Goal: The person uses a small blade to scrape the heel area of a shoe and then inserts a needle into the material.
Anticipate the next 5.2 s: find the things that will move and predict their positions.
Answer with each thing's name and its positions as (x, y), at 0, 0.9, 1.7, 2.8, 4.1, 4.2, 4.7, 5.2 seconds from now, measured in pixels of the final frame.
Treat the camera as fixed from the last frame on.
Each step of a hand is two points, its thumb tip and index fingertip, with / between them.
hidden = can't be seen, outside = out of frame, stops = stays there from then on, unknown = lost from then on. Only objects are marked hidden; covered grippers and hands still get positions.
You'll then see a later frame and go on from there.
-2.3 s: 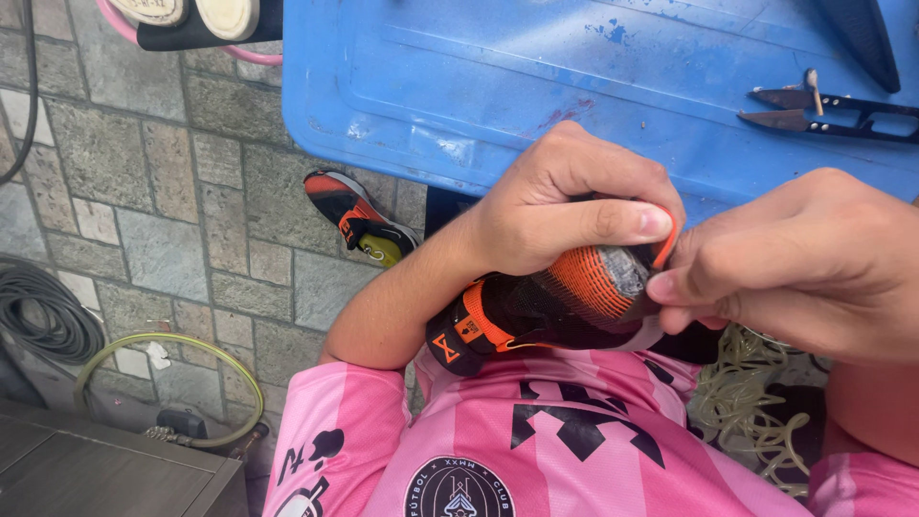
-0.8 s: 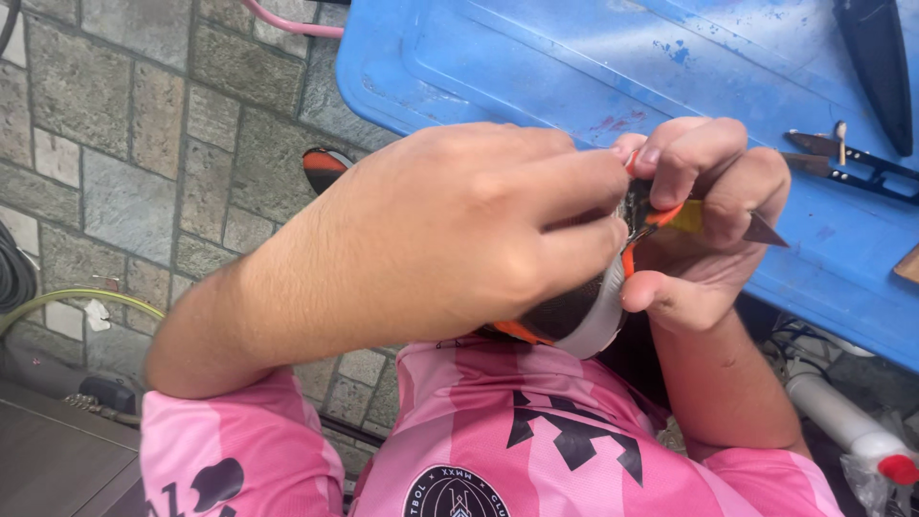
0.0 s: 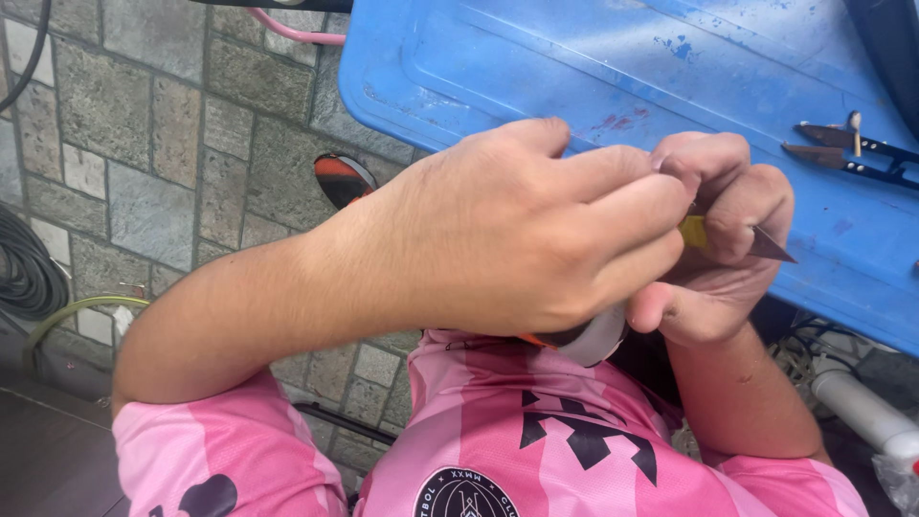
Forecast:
black and orange knit shoe: (586, 333) (607, 234) (634, 235) (593, 294) (603, 285) stops
small blade with yellow grip: (729, 237) (745, 249) (780, 299) (762, 302) (707, 310) (707, 310) (696, 306) (709, 305)
left hand: (608, 255)/(609, 227) (593, 394)/(631, 349) (693, 336)/(673, 379) (714, 267)/(674, 271) (740, 228)/(706, 258) (743, 229)/(708, 260) (736, 224)/(701, 258) (743, 222)/(695, 263)
right hand: (644, 322)/(723, 243) (672, 325)/(733, 254) (701, 276)/(738, 290) (770, 322)/(745, 301) (683, 312)/(704, 309) (689, 308)/(707, 305) (662, 310)/(693, 305) (695, 301)/(737, 293)

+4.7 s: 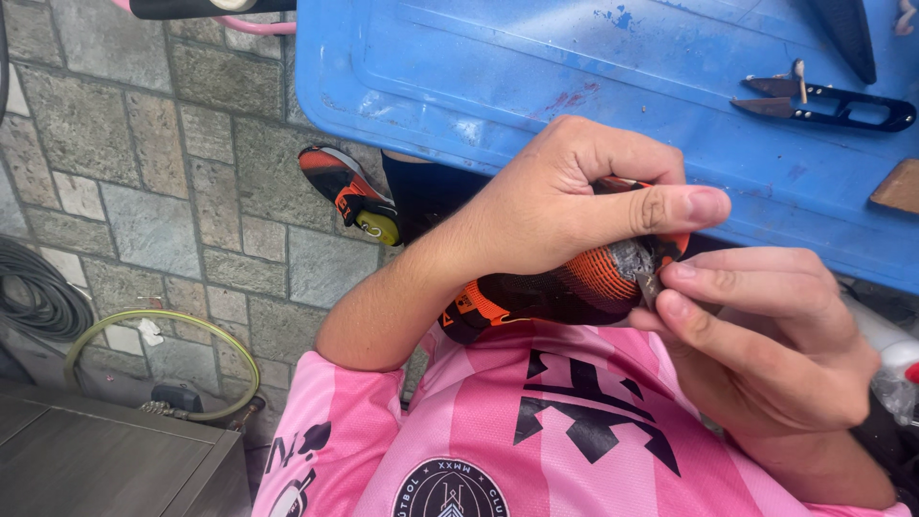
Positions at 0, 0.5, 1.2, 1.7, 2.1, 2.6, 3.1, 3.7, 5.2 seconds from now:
black and orange knit shoe: (567, 284) (570, 284) (583, 289) (584, 289) (584, 293) (588, 298) (586, 285) (588, 286) (589, 278)
small blade with yellow grip: (672, 294) (682, 294) (700, 261) (698, 260) (712, 266) (709, 258) (707, 250) (700, 257) (734, 227)
left hand: (699, 209)/(672, 243) (705, 207)/(666, 249) (742, 200)/(701, 231) (737, 189)/(698, 225) (725, 197)/(708, 222) (730, 212)/(700, 234) (745, 182)/(700, 214) (745, 181)/(706, 217) (748, 163)/(695, 216)
right hand: (639, 300)/(666, 296) (670, 290)/(710, 281) (705, 265)/(763, 252) (671, 283)/(731, 234) (669, 276)/(735, 231) (665, 290)/(726, 302) (713, 259)/(751, 243) (669, 267)/(714, 243) (731, 252)/(763, 196)

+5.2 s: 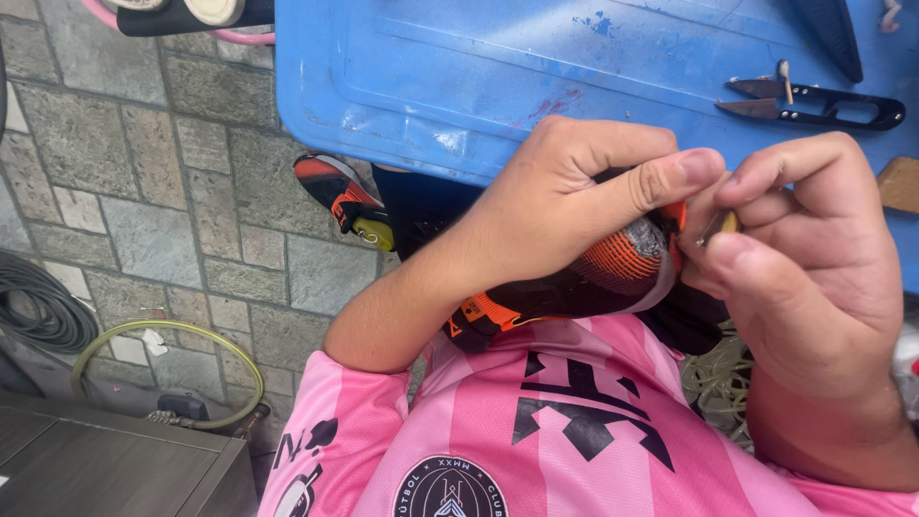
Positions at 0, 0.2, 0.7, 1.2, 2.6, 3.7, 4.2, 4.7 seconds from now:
small blade with yellow grip: (721, 227) (723, 240) (683, 257) (706, 267) (681, 268) (691, 270) (680, 273) (659, 272)
left hand: (726, 163)/(681, 217) (715, 162)/(661, 213) (713, 170)/(663, 218) (708, 174)/(660, 220) (717, 160)/(659, 221) (692, 173)/(653, 232) (713, 158)/(657, 220) (713, 150)/(661, 224)
right hand: (717, 252)/(749, 195) (726, 256)/(761, 215) (689, 259)/(705, 238) (679, 272)/(697, 268) (657, 264)/(679, 267) (653, 268)/(692, 270) (661, 265)/(679, 270) (667, 270)/(674, 277)

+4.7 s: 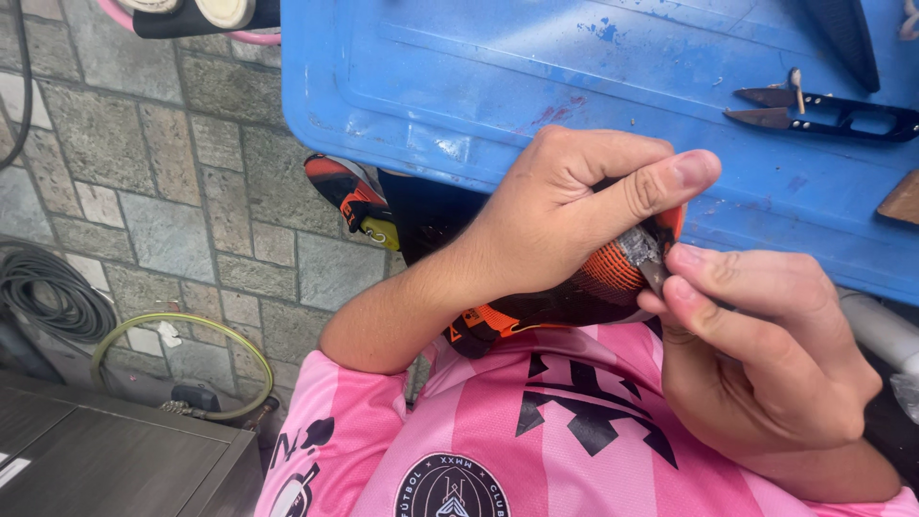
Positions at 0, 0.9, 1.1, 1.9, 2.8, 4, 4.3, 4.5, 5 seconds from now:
small blade with yellow grip: (663, 281) hidden hidden (669, 282) (669, 289) (688, 285) (693, 284) (688, 282) (682, 273)
left hand: (719, 162)/(666, 234) (718, 165)/(671, 230) (715, 161)/(667, 230) (691, 169)/(664, 235) (712, 166)/(677, 228) (715, 164)/(675, 225) (714, 163)/(673, 224) (714, 164)/(676, 226) (720, 154)/(668, 225)
right hand: (672, 280)/(678, 287) (656, 263)/(688, 284) (652, 269)/(674, 294) (643, 270)/(707, 285) (642, 269)/(693, 297) (645, 284)/(708, 289) (648, 283)/(704, 282) (639, 279)/(706, 282) (654, 259)/(704, 280)

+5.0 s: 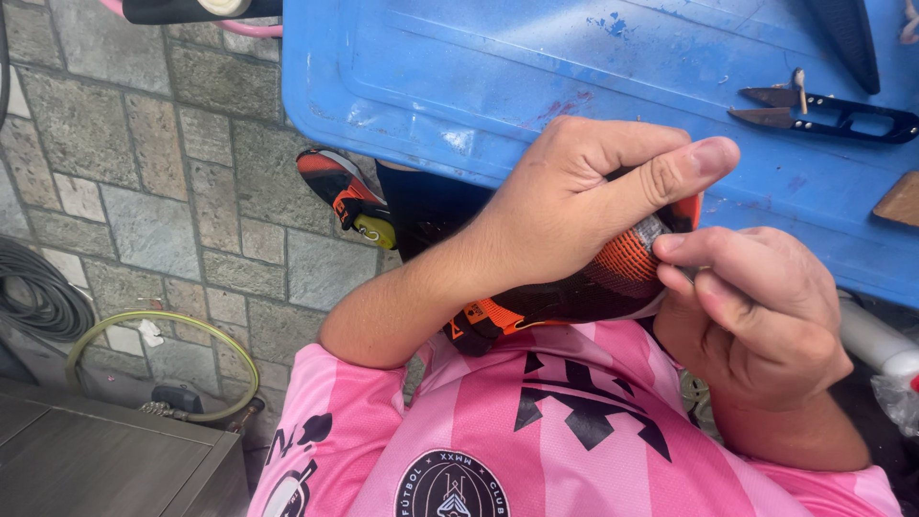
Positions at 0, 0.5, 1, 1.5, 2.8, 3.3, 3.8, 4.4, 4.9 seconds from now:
black and orange knit shoe: (577, 284) (586, 287) (568, 286) (566, 284) (565, 303) (593, 282) (569, 286) (578, 292) (597, 300)
small blade with yellow grip: (689, 270) (712, 282) (734, 294) (696, 285) (687, 279) (710, 263) (669, 265) (690, 268) (821, 256)
left hand: (740, 150)/(678, 221) (742, 142)/(699, 198) (717, 178)/(681, 240) (702, 183)/(670, 243) (730, 192)/(690, 253) (772, 155)/(729, 214) (720, 141)/(672, 216) (731, 145)/(693, 207) (714, 193)/(692, 239)
right hand: (660, 256)/(713, 277) (688, 245)/(729, 265) (705, 290)/(763, 291) (654, 280)/(699, 281) (692, 263)/(713, 288) (693, 232)/(743, 269) (650, 233)/(703, 269) (668, 256)/(707, 272) (846, 287)/(865, 254)

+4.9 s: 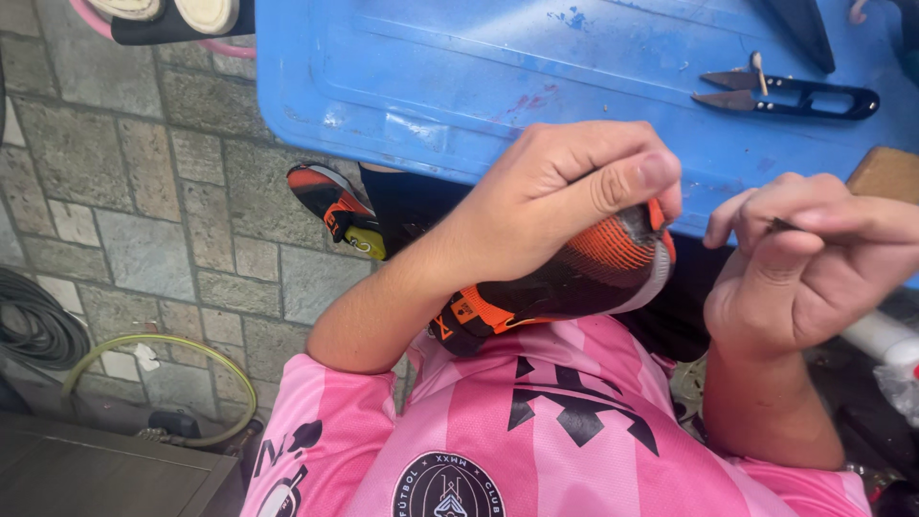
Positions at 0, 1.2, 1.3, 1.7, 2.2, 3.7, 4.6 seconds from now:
black and orange knit shoe: (567, 276) (673, 333) (676, 331) (660, 331) (660, 314) (621, 296) (615, 295)
small blade with yellow grip: (783, 225) hidden hidden hidden hidden (784, 266) (787, 277)
left hand: (665, 160)/(655, 212) (810, 293)/(764, 288) (809, 286)/(771, 286) (806, 278)/(770, 282) (798, 258)/(753, 261) (796, 221)/(792, 237) (780, 216)/(701, 218)
right hand: (806, 252)/(825, 222) (779, 321)/(810, 310) (762, 316)/(805, 299) (759, 319)/(762, 294) (752, 317)/(788, 298) (774, 269)/(787, 260) (790, 262)/(790, 252)

